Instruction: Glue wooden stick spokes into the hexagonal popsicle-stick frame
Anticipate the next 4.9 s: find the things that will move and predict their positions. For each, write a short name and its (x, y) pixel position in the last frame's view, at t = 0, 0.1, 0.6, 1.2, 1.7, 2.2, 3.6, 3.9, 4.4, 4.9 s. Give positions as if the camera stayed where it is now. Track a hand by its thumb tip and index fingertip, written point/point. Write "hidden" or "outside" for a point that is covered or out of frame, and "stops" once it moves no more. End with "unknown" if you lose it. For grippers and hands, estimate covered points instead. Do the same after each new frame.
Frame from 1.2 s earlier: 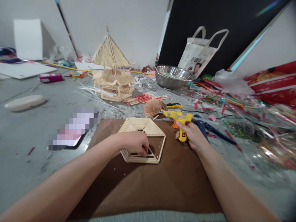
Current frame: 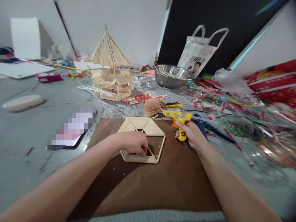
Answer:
left hand: (145, 156)/(145, 157) (145, 156)/(145, 157) (146, 157)/(144, 157) (146, 156)/(145, 157) (145, 157)/(144, 157) (146, 156)/(144, 157) (145, 157)/(144, 157) (146, 157)/(145, 157) (149, 147)/(147, 149) (139, 117)/(139, 118)

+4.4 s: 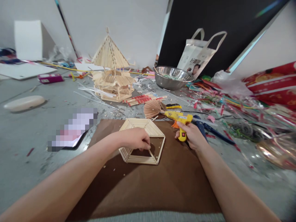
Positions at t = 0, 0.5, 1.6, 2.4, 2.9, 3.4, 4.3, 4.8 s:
yellow hot glue gun: (181, 120) (180, 119) (168, 112) (168, 114) stops
long wooden chopstick: hidden hidden hidden hidden hidden hidden (182, 117) (180, 124)
long wooden chopstick: hidden hidden hidden hidden hidden hidden (182, 119) (180, 125)
red and clear chopstick wrapper: hidden hidden hidden hidden hidden hidden (177, 119) (170, 126)
left hand: (149, 148)/(147, 150) (139, 119)/(139, 119) (124, 107)/(124, 104) (127, 106)/(128, 104) unknown
right hand: (176, 123)/(177, 124) (178, 123)/(179, 123) (168, 116)/(170, 121) (171, 117)/(173, 119) (172, 118)/(173, 119) (173, 118)/(172, 119) (186, 114)/(179, 115) (177, 123)/(171, 124)

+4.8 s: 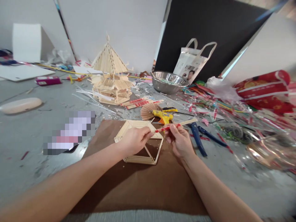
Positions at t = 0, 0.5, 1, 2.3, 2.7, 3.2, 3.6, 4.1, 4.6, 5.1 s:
yellow hot glue gun: (165, 117) (165, 117) (165, 117) (165, 117) (165, 117) (165, 117) (166, 119) (188, 109) (191, 114) (184, 117)
long wooden chopstick: (175, 126) (177, 129) (167, 123) (156, 125) (149, 104) (151, 112) (145, 107) (164, 140) (164, 150) (160, 136)
long wooden chopstick: (175, 128) (178, 130) (167, 124) (157, 126) (160, 117) (154, 125) stops
red and clear chopstick wrapper: (166, 128) (157, 133) (160, 123) (158, 114) stops
left hand: (152, 134)/(147, 140) (157, 136)/(154, 142) (147, 126)/(143, 133) (145, 126)/(144, 130) (135, 114)/(135, 116) (138, 117)/(136, 123) (143, 120)/(142, 126) (146, 146)/(147, 147) (150, 151)/(148, 151) (147, 140)/(144, 142)
right hand: (172, 125)/(167, 127) (157, 135)/(153, 135) (193, 118)/(187, 119) (176, 122)/(171, 120) (181, 120)/(178, 120) (167, 126)/(166, 126) (167, 127)/(169, 123) (187, 118)/(189, 118) (181, 122)/(181, 122) (175, 123)/(176, 122)

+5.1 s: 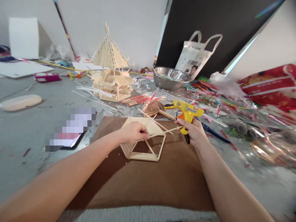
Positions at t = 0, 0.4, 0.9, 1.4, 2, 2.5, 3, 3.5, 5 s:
long wooden chopstick: (162, 133) (162, 135) (161, 130) (160, 137) (163, 153) (162, 153) (161, 153) (160, 153) (162, 155)
left hand: (149, 137)/(146, 139) (150, 139)/(148, 141) (149, 134)/(148, 136) (147, 144)/(146, 145) (144, 150)/(145, 153) (144, 152)/(144, 154) (145, 152)/(145, 154) stops

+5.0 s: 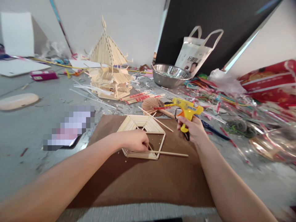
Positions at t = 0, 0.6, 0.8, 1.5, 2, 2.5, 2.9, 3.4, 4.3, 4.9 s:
yellow hot glue gun: (187, 111) (187, 111) (188, 110) (185, 109) (170, 110) stops
long wooden chopstick: (161, 153) (162, 153) (162, 152) (160, 117) (150, 101) (149, 103) (146, 101) (148, 96) (157, 104) (149, 92)
blue-handled cutter: (207, 126) (207, 126) (207, 126) (207, 126) (207, 126) (207, 126) (200, 125) (221, 104) hidden (193, 111)
left hand: (146, 150)/(147, 153) (151, 152)/(145, 151) (151, 150)/(146, 151) (146, 124)/(141, 129) (142, 112)/(140, 119) (143, 113)/(141, 120) (142, 112)/(141, 118) (142, 111)/(142, 117) (147, 116)/(146, 122) (141, 108)/(139, 113)
right hand: (179, 117)/(181, 119) (179, 117)/(181, 119) (180, 116)/(182, 118) (180, 115)/(180, 115) (171, 118)/(169, 113) (189, 114)/(188, 113) (192, 127)/(197, 124) (204, 111)/(207, 111) (175, 126)/(174, 120) (177, 124)/(173, 118)

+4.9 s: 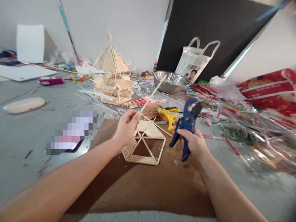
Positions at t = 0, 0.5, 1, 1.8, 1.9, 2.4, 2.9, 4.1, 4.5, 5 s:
long wooden chopstick: (150, 99) (169, 110) (175, 119) (176, 121) (175, 120) (171, 117) stops
blue-handled cutter: (187, 121) (166, 130) (162, 133) stops
left hand: (142, 114)/(140, 119) (151, 123)/(149, 128) (155, 130)/(154, 131) (156, 131)/(159, 129) (156, 130)/(159, 129) (155, 129)/(156, 132) (156, 130)/(153, 136) (155, 129)/(153, 135) (158, 132)/(154, 138) (157, 130)/(154, 136)
right hand: (177, 130)/(173, 124) (167, 139)/(165, 125) (165, 142)/(162, 128) (165, 144)/(163, 133) (165, 144)/(163, 134) (164, 142)/(164, 138) (165, 143)/(163, 132) (164, 142)/(165, 139) (167, 144)/(163, 132) (165, 144)/(164, 138)

